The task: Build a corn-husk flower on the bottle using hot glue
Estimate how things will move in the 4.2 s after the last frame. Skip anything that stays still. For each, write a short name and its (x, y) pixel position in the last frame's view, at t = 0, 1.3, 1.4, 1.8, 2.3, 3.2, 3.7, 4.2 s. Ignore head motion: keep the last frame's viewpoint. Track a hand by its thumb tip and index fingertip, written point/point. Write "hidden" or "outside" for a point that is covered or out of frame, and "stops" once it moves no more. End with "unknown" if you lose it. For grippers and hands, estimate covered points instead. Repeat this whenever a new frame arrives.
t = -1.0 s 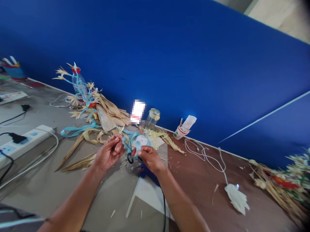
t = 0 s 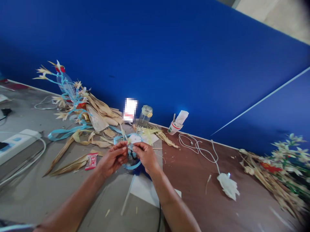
blue hot glue gun: (139, 169) (139, 169) (139, 169) (139, 169) (139, 169) (154, 164) (140, 164) (139, 162)
light blue ribbon strip: (133, 166) (132, 166) (132, 166) (132, 165) (130, 161) stops
right hand: (133, 147)/(131, 148) (133, 145)/(132, 148) (133, 145)/(132, 148) (134, 145)/(133, 147) (150, 164)/(149, 156) (156, 167)/(152, 162) (143, 165)/(142, 164) (140, 163)/(139, 158)

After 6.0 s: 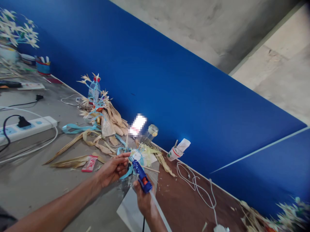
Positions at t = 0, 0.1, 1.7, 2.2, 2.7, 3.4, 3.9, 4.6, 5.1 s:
blue hot glue gun: (141, 176) (141, 176) (146, 175) (136, 183) (146, 181) stops
light blue ribbon strip: (127, 173) (127, 173) (128, 171) (127, 173) (132, 173) (130, 185) (135, 181) (140, 184) (134, 189)
small corn-husk flower on a stem: (133, 154) (133, 154) (133, 153) (133, 153) (138, 164) (141, 166) (141, 170) (144, 167) (140, 170)
left hand: (129, 158)/(130, 154) (129, 158)/(130, 154) (129, 158)/(130, 153) (129, 160)/(130, 155) (132, 166)/(134, 162) (136, 171)/(137, 168) unknown
right hand: (135, 180)/(136, 183) (134, 180)/(136, 183) (137, 182)/(141, 179) (135, 193)/(137, 184) (143, 174)/(142, 171) (138, 173)/(139, 171) (140, 172)/(141, 174) (145, 169)/(146, 173) (137, 174)/(137, 174)

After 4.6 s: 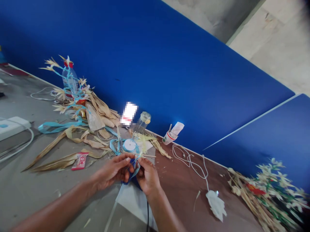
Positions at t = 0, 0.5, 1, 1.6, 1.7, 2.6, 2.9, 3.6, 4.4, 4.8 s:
light blue ribbon strip: (134, 173) (129, 180) (130, 179) (128, 181) (128, 181) (124, 176) (128, 174) (130, 179) (127, 178) (126, 178)
small corn-husk flower on a stem: (137, 157) (134, 160) (132, 163) (132, 161) (132, 161) (131, 159) (131, 159) (133, 160) (130, 158) (130, 158)
left hand: (132, 159)/(135, 157) (133, 161)/(130, 163) (132, 166)/(129, 163) (131, 167)/(127, 168) (131, 166)/(127, 168) (133, 163)/(129, 161) (132, 165)/(129, 162) (129, 165)/(133, 162) (130, 163)/(126, 166) (132, 164)/(129, 166)
right hand: (138, 158)/(140, 162) (130, 165)/(130, 164) (129, 167)/(130, 167) (128, 166)/(131, 170) (127, 166)/(130, 170) (129, 168)/(127, 170) (127, 169)/(126, 167) (130, 169)/(131, 167) (132, 166)/(130, 169) (130, 168)/(127, 170)

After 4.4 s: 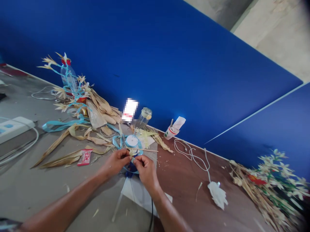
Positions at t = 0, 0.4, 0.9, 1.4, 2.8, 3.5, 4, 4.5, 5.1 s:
blue hot glue gun: (131, 168) (131, 168) (131, 168) (131, 168) (134, 167) (151, 155) (145, 158) (144, 155) (145, 153)
light blue ribbon strip: (131, 171) (129, 172) (132, 174) (138, 170) (122, 155) (119, 162) (121, 160) (124, 159) (126, 161)
small corn-husk flower on a stem: (133, 153) (132, 153) (132, 154) (134, 154) (124, 141) (125, 145) (125, 144) (126, 146) (127, 147)
left hand: (132, 158)/(129, 161) (135, 159)/(132, 161) (134, 159)/(129, 161) (133, 160)/(131, 160) (124, 145)/(120, 146) (126, 148)/(121, 149) (127, 147)/(120, 150) (128, 147)/(123, 151) (129, 147)/(125, 153)
right hand: (134, 160)/(133, 164) (133, 162)/(130, 164) (133, 162)/(131, 166) (135, 160)/(136, 162) (136, 175)/(139, 169) (147, 162)/(142, 159) (135, 164)/(135, 160) (137, 159)/(136, 160) (138, 157)/(137, 159)

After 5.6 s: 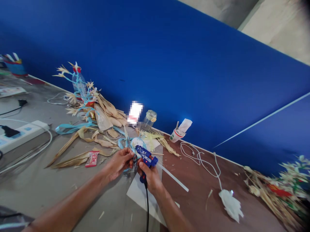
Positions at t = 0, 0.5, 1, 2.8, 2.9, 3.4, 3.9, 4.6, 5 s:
blue hot glue gun: (146, 157) (154, 157) (146, 171) hidden (147, 169) (147, 169) (146, 169) (150, 165) (143, 178)
light blue ribbon strip: (130, 168) (132, 165) (129, 166) (128, 166) (128, 166) (128, 166) (128, 167) (127, 165) (127, 162)
small corn-husk flower on a stem: (134, 152) (134, 150) (130, 150) (129, 148) stops
left hand: (137, 152)/(132, 156) (135, 152)/(131, 154) (134, 153)/(128, 155) (131, 153)/(128, 154) (130, 153)/(128, 154) (130, 153)/(128, 155) (130, 153)/(128, 155) (130, 151)/(127, 153) (129, 150)/(126, 152)
right hand: (140, 161)/(140, 163) (145, 159)/(144, 159) (139, 170)/(140, 170) unknown

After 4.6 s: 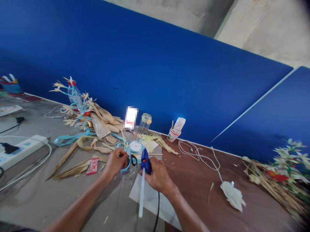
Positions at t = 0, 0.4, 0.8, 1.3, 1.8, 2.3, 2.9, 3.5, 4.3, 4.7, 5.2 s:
blue hot glue gun: (145, 161) (141, 175) (139, 180) stops
light blue ribbon strip: (127, 168) (126, 165) (132, 171) (132, 173) (131, 171) (130, 173) (136, 162) stops
small corn-husk flower on a stem: (127, 151) (126, 150) (132, 153) (133, 155) (136, 154) (134, 155) stops
left hand: (129, 154)/(126, 156) (128, 153)/(125, 155) (134, 158)/(131, 160) (133, 159)/(132, 162) (135, 156)/(135, 156) (136, 159)/(132, 159) (135, 157)/(132, 157) (132, 159)/(132, 159) (135, 158)/(131, 159) (133, 158)/(136, 156) (134, 160)/(133, 161)
right hand: (143, 170)/(146, 166) (143, 187)/(147, 176) (136, 161)/(134, 155) (133, 158)/(135, 157) (136, 158)/(136, 160) (130, 161)/(131, 164) (131, 162)/(130, 160) (132, 161)/(132, 160) (132, 161)/(130, 163) (132, 162)/(133, 164) (130, 162)/(134, 161)

